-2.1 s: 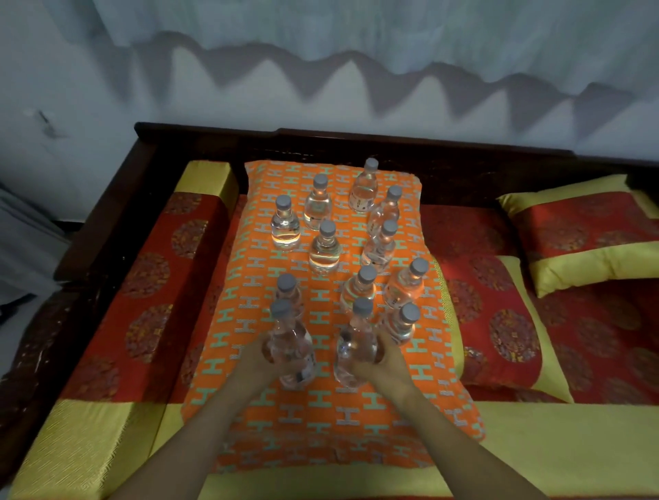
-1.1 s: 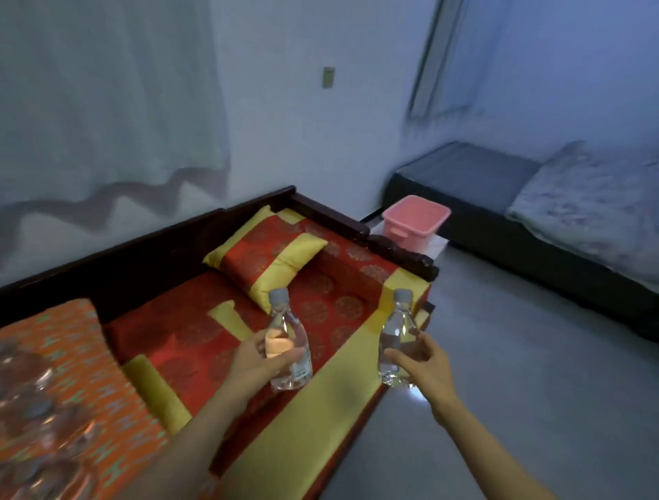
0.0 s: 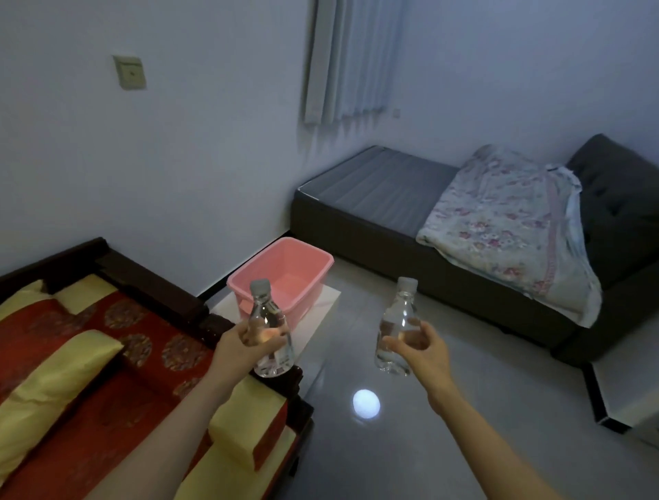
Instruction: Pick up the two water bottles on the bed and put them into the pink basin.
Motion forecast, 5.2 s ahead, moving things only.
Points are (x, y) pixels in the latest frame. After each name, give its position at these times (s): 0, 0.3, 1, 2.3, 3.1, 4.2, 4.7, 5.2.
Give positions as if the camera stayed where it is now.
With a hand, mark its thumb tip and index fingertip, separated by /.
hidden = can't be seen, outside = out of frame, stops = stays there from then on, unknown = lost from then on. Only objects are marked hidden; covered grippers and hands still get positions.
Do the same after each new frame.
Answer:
clear water bottle with gray cap: (269, 332) (295, 272) (278, 239) (274, 278) (277, 265) (282, 263) (282, 263) hidden
clear water bottle with gray cap: (399, 329) (393, 263) (334, 217) (288, 267) (289, 248) (292, 252) (292, 252) hidden
left hand: (283, 344)/(272, 330) (309, 276)/(295, 269) (290, 240)/(278, 236) (284, 275)/(269, 272) (285, 266)/(270, 257) (283, 252)/(271, 247) (197, 176)/(170, 168) outside
right hand: (383, 343)/(399, 327) (383, 274)/(396, 262) (331, 225)/(334, 216) (287, 273)/(288, 261) (289, 247)/(281, 243) (289, 239)/(283, 237) (242, 160)/(231, 148) (124, 252)/(69, 210)

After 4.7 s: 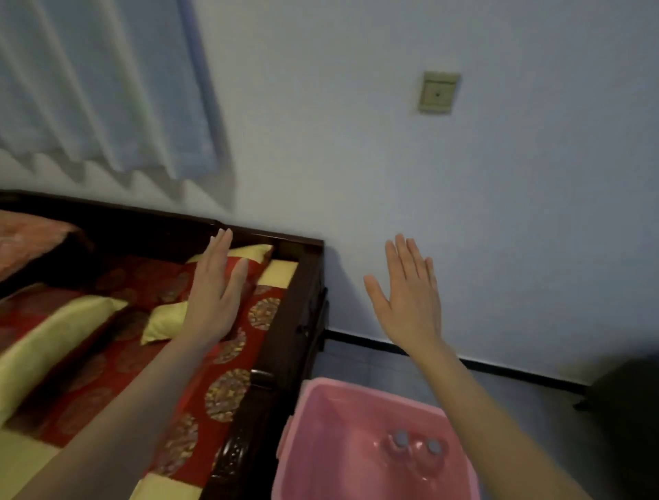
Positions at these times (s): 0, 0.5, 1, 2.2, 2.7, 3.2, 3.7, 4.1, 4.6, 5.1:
right hand: (371, 272)/(391, 240) outside outside outside unknown

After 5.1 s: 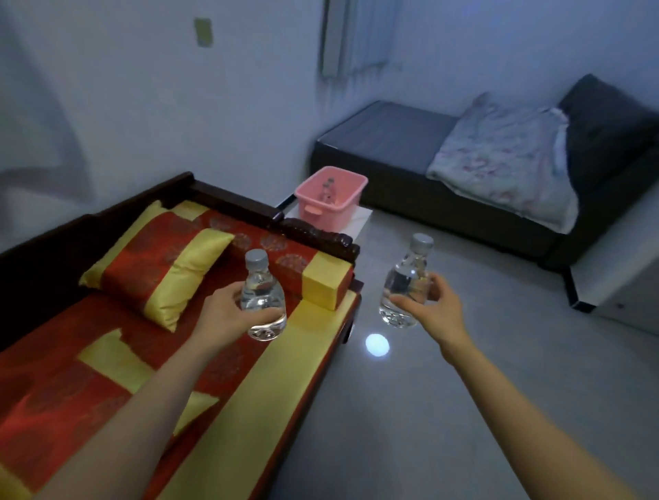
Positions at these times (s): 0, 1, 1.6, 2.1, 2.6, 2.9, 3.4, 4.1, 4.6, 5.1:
clear water bottle with gray cap: (263, 298) (375, 179) (336, 162) (323, 169) (323, 200) (319, 211) (316, 216) (318, 203) stops
clear water bottle with gray cap: (406, 283) (438, 175) (384, 151) (355, 155) (342, 185) (340, 201) (343, 208) (342, 195) stops
left hand: (279, 316)/(266, 292) (392, 176)/(379, 177) (350, 155)/(338, 160) (335, 163)/(328, 162) (336, 188)/(321, 190) (330, 200)/(315, 199) (327, 204)/(313, 202) (327, 191)/(319, 183) stops
right hand: (390, 298)/(411, 276) (436, 174)/(441, 168) (385, 151)/(386, 145) (359, 154)/(356, 149) (343, 179)/(340, 174) (343, 193)/(343, 189) (338, 197)/(342, 196) (345, 180)/(339, 177) (347, 183)/(348, 180) (343, 179)/(343, 178)

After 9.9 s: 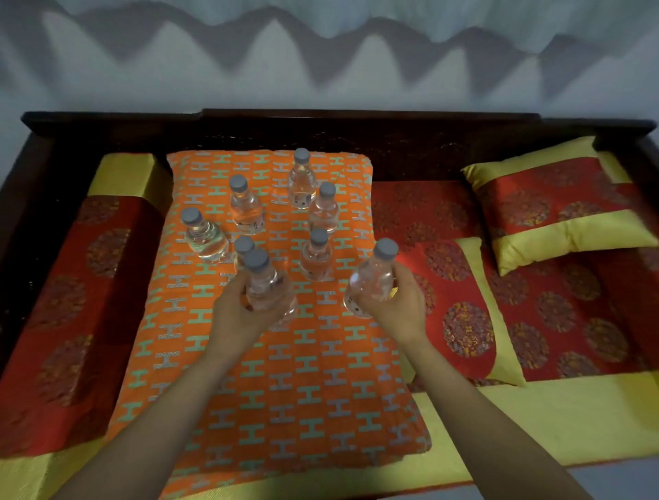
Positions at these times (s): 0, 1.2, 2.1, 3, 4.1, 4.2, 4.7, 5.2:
clear water bottle with gray cap: (269, 289) outside outside outside outside outside outside outside
clear water bottle with gray cap: (371, 280) outside outside outside outside outside outside outside
left hand: (291, 305)/(274, 277) outside outside outside outside outside outside outside
right hand: (353, 293)/(371, 268) outside outside outside outside outside outside outside

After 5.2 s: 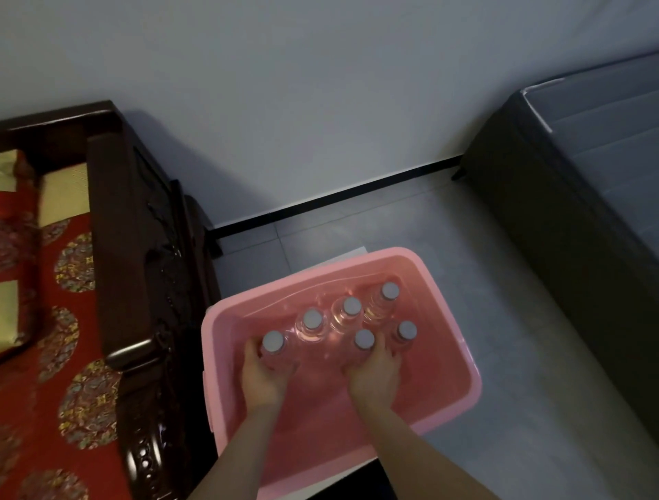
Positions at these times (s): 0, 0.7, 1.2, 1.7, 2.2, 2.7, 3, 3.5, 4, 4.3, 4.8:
clear water bottle with gray cap: (276, 352) (271, 342) (272, 339) (273, 337) (275, 335) (279, 348) (279, 348) hidden hidden hidden hidden
clear water bottle with gray cap: (357, 349) (362, 349) (361, 346) (362, 349) (363, 349) (367, 361) (367, 361) hidden hidden hidden hidden
left hand: (289, 365)/(268, 342) (293, 343)/(269, 326) (291, 341)/(264, 320) (289, 336)/(282, 324) (293, 342)/(284, 327) (142, 214)/(125, 165) unknown
right hand: (341, 361)/(367, 334) (357, 364)/(380, 333) (349, 352)/(368, 317) (358, 354)/(358, 347) (354, 357)/(360, 343) (448, 222)/(475, 154) unknown

